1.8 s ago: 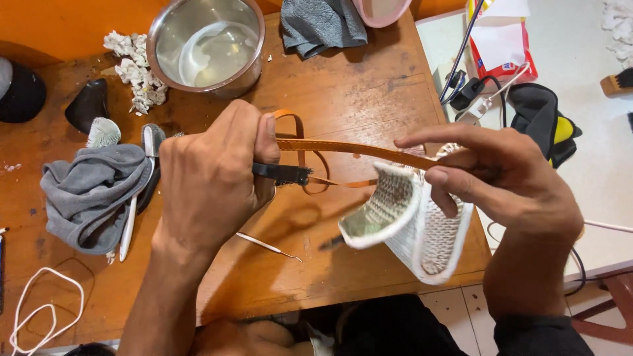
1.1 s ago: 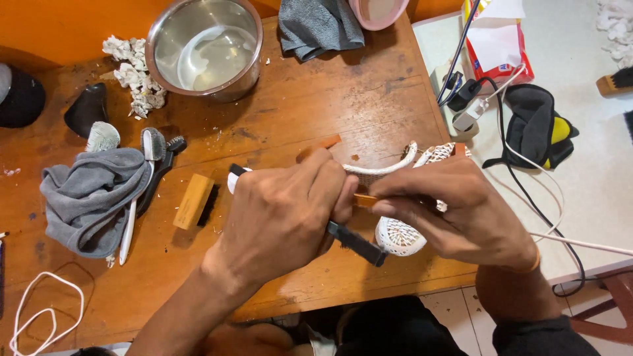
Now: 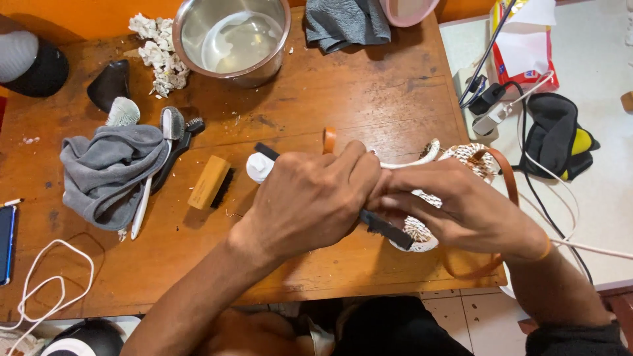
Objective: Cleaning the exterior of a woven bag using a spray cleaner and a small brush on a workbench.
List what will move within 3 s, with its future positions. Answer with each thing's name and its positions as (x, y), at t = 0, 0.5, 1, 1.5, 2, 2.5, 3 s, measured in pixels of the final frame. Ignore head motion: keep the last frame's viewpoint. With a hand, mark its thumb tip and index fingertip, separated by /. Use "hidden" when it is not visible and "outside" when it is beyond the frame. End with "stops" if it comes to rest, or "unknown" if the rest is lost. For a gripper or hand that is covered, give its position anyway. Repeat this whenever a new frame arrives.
white woven bag with brown leather strap: (435, 193) (413, 196) (412, 198) (410, 209) (405, 208) (400, 214) (392, 202)
slim black cleaning brush: (368, 219) (314, 164) (331, 173) (338, 177) (264, 125) (361, 207) (319, 158)
small crumpled white tissue: hidden hidden hidden hidden (297, 112) (362, 165) (312, 130)
left hand: (385, 173)/(349, 182) (325, 122)/(308, 135) (336, 135)/(320, 147) (348, 136)/(333, 148) (291, 107)/(300, 148) (383, 187)/(390, 153) (354, 163)/(348, 126)
right hand: (390, 213)/(378, 211) (506, 202)/(478, 198) (461, 213)/(440, 178) (364, 197)/(352, 200) (381, 180)/(372, 203) (454, 164)/(455, 200) (460, 148)/(453, 192)

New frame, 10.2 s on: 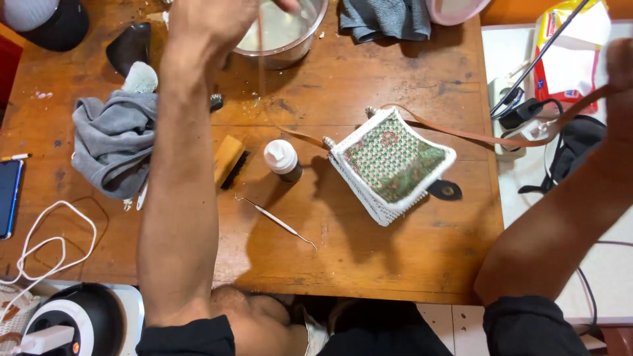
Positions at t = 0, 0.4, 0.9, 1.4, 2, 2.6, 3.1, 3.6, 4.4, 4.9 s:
white woven bag with brown leather strap: (390, 166) (396, 169) (399, 180) (402, 181) (402, 179) (393, 176) (383, 177) (387, 179) (403, 177) (415, 181)
slim black cleaning brush: hidden hidden (431, 94) (422, 101) (405, 127) (352, 99) (319, 79) (348, 111) (343, 124) (365, 134)
left hand: (326, 14)/(330, 16) (366, 28)/(381, 16) (448, 88)/(484, 40) (436, 98)/(464, 77) (440, 92)/(402, 88) (370, 50)/(360, 67) (318, 37)/(312, 46) (367, 64)/(352, 75) (351, 88)/(344, 102) (356, 131)/(364, 110)
right hand: outside/(627, 70) (481, 67)/(453, 85) (459, 121)/(452, 129) (466, 97)/(448, 97) (554, 38)/(535, 77) (627, 75)/(610, 103) unknown

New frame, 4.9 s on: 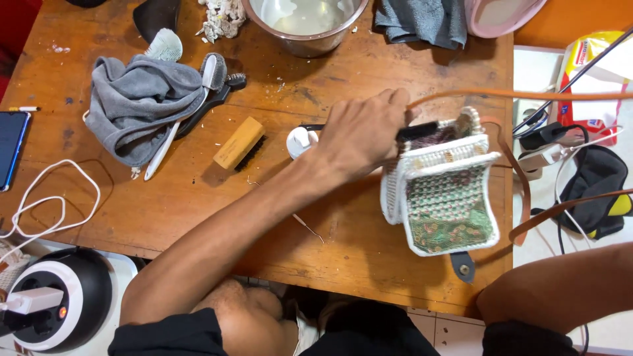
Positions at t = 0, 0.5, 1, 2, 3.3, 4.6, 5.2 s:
white woven bag with brown leather strap: (440, 186) (390, 182) (400, 186) (396, 162) (423, 161) (428, 184) (426, 188)
slim black cleaning brush: (396, 133) (388, 122) (392, 145) (350, 39) (363, 199) (379, 172) (380, 178)
small crumpled white tissue: hidden hidden hidden (319, 41) (306, 107) stops
left hand: (388, 129)/(398, 108) (384, 120)/(389, 108) (370, 139)/(393, 123) (375, 45)/(377, 31) (345, 200)/(368, 190) (402, 186)/(401, 138) (392, 190)/(393, 149)

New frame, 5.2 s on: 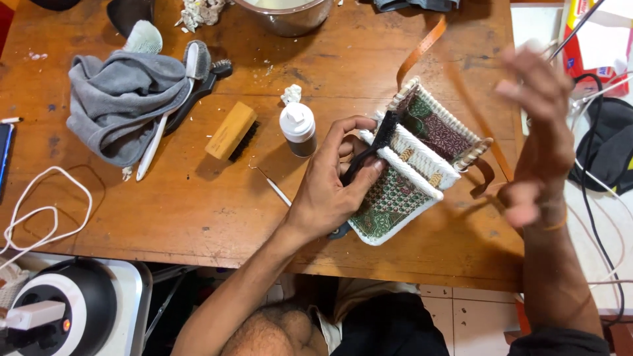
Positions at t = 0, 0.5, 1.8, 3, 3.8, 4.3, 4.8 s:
white woven bag with brown leather strap: (413, 161) (411, 148) (416, 128) (406, 148) (401, 148) (405, 154) (404, 155)
slim black cleaning brush: (364, 156) (302, 164) hidden (303, 158) (303, 158) hidden hidden
foam cleaner bottle with white pump: (299, 131) (299, 131) (361, 101) (382, 152) (379, 160) (370, 143) (361, 126)
left hand: (378, 168)/(375, 123) (295, 172)/(307, 155) (389, 128)/(358, 69) (394, 176)/(426, 115) (399, 173)/(420, 125) (386, 153)/(398, 97) (382, 128)/(388, 72)
right hand: (493, 216)/(477, 97) (429, 191)/(456, 148) (429, 185)/(437, 147) (418, 200)/(422, 166) (417, 201)/(420, 166) (414, 203)/(419, 169) (413, 203)/(419, 174)

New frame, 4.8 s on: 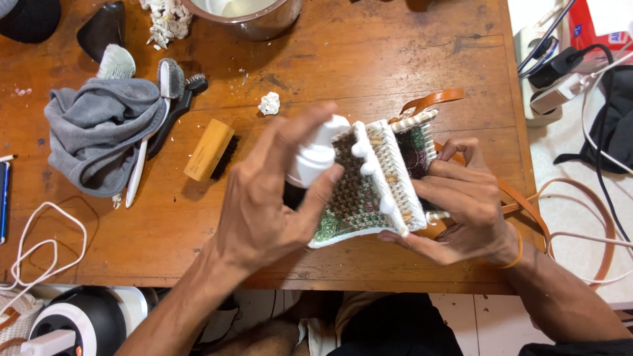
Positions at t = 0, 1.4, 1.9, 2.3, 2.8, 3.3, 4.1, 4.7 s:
white woven bag with brown leather strap: (374, 180) (399, 149) (360, 199) (369, 188) (379, 184) (366, 185) stops
slim black cleaning brush: hidden (260, 158) outside outside (210, 23) (213, 24) (219, 25) (214, 39)
foam cleaner bottle with white pump: (311, 163) (272, 111) stops
left hand: (334, 163)/(323, 109) (249, 165)/(246, 153) outside outside (194, 21)/(199, 4) (200, 48)/(211, 22) (205, 44)/(209, 21) (208, 88)/(203, 33)
right hand: (388, 232)/(391, 200) (425, 204)/(434, 173) (407, 245)/(400, 205) (404, 231)/(403, 193) (417, 224)/(414, 192) (400, 231)/(399, 192) (398, 235)/(398, 203) (401, 234)/(402, 200)

